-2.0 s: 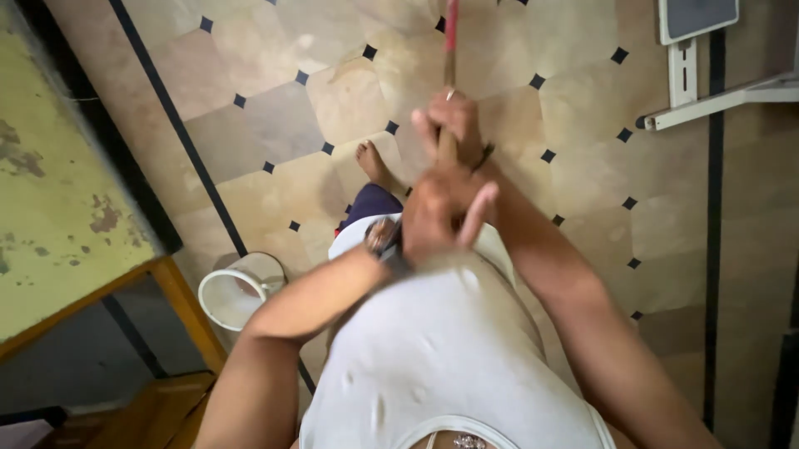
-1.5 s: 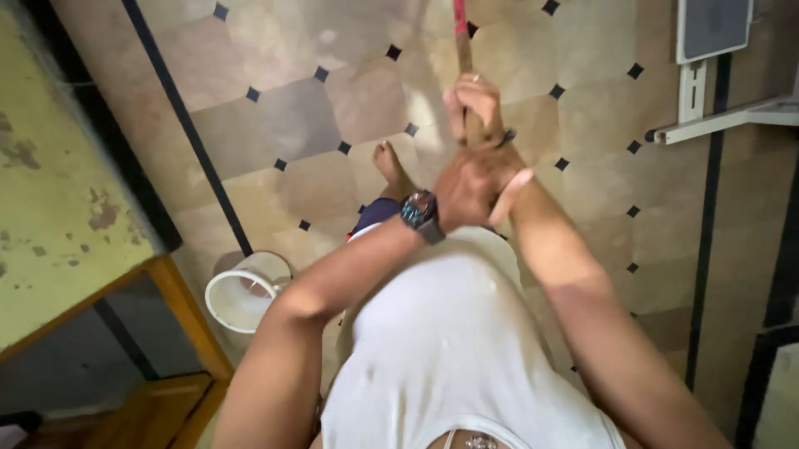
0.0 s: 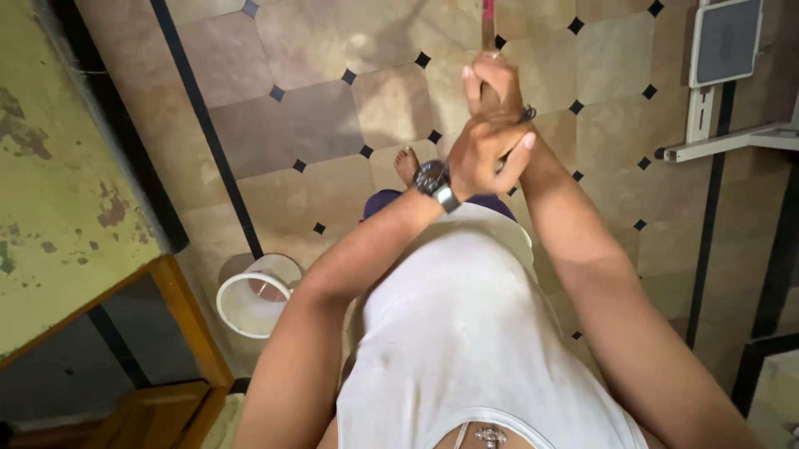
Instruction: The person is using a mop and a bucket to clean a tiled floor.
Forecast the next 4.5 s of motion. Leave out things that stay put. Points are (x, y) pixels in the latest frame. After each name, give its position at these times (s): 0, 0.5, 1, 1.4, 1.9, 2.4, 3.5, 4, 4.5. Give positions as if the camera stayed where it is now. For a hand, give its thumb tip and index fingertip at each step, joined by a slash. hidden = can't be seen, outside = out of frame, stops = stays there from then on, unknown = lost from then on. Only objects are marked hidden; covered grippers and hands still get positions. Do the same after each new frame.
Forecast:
mop with red and wooden handle: (488, 35) (480, 53) (499, 35) outside outside outside outside (647, 60) (643, 110)
left hand: (530, 144)/(522, 153) (529, 181)/(510, 191) (511, 163)/(489, 174) (554, 17)/(538, 53) outside outside outside/(541, 9) (565, 89)/(567, 104) (569, 124)/(563, 146)
right hand: (469, 72)/(482, 81) (457, 96)/(475, 111) (454, 85)/(474, 102) outside outside outside outside/(524, 4) (571, 69)/(580, 80) (541, 118)/(560, 132)

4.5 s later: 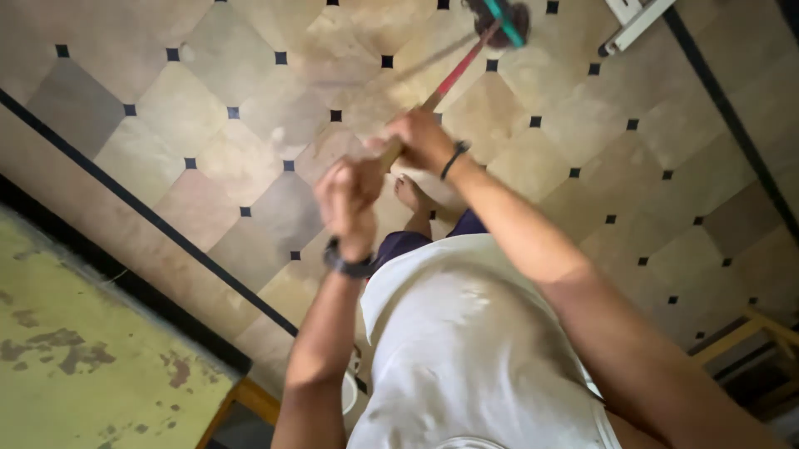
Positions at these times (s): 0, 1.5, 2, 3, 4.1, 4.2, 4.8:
mop with red and wooden handle: (433, 101) (700, 122) outside outside outside outside outside
left hand: (347, 172)/(368, 183) (683, 265)/(693, 274) outside outside outside outside outside
right hand: (374, 149)/(403, 147) (597, 150)/(617, 168) (706, 114)/(735, 131) outside outside outside outside

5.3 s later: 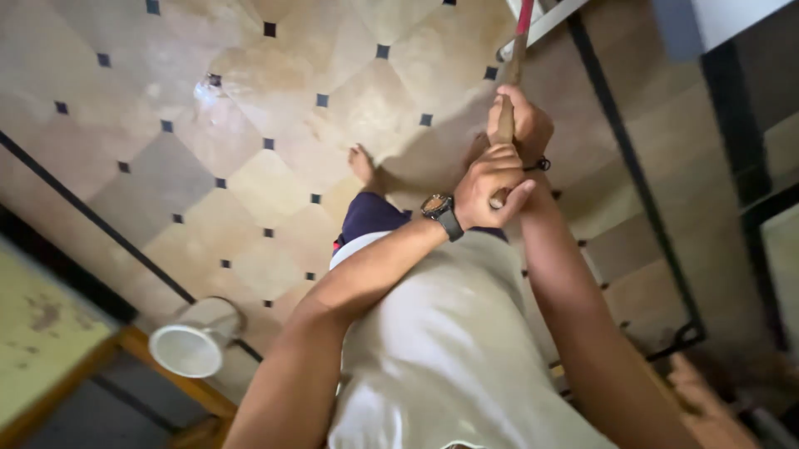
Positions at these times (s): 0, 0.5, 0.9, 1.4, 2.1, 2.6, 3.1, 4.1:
mop with red and wooden handle: (519, 50) (430, 103) (426, 112) (382, 110) outside outside outside outside
left hand: (530, 182)/(517, 186) (418, 242)/(401, 239) (405, 274)/(398, 265) (298, 331)/(261, 315) (245, 127)/(230, 143) outside outside outside
right hand: (502, 95)/(504, 91) (418, 111)/(431, 109) (426, 116)/(429, 118) (380, 118)/(387, 123) outside unknown

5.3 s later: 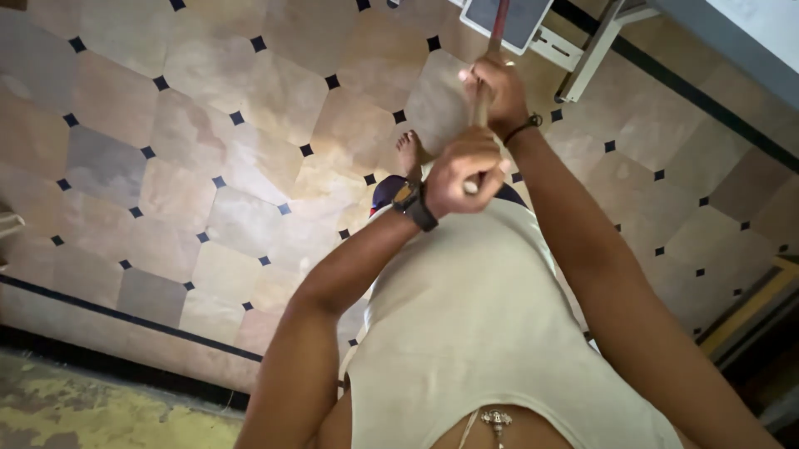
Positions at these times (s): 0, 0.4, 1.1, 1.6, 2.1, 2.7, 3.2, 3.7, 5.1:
mop with red and wooden handle: (494, 47) (481, 41) (535, 280) (485, 394) outside outside outside outside (514, 439)
left hand: (498, 163)/(477, 176) (496, 206)/(464, 223) outside outside outside outside outside outside (576, 431)/(583, 428)
right hand: (460, 74)/(471, 81) (451, 58)/(465, 60) (464, 222)/(484, 203) (461, 375)/(462, 354) (488, 420)/(490, 405) (483, 437)/(479, 434) (509, 441)/(519, 435) (528, 429)/(530, 419) (532, 415)/(534, 407)

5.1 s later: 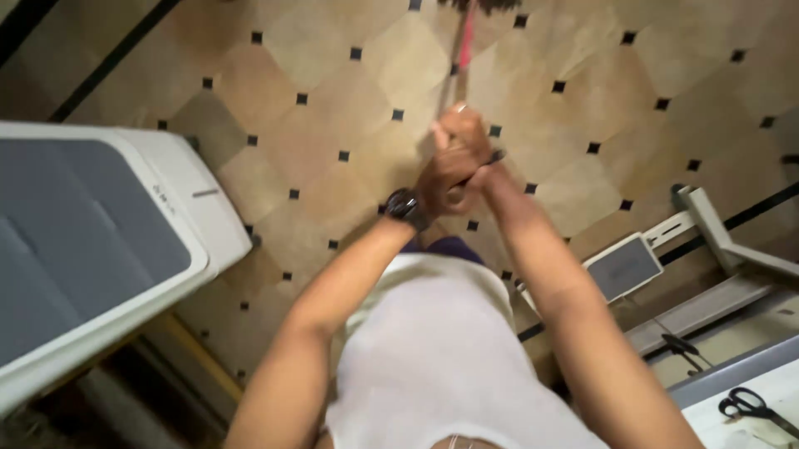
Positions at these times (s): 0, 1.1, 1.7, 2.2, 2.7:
mop with red and wooden handle: (462, 80) (299, 145) outside outside outside
left hand: (481, 171)/(467, 182) (363, 220)/(352, 235) outside/(327, 16) outside outside
right hand: (434, 124)/(452, 133) (306, 191)/(333, 195) (301, 24)/(320, 22) outside outside

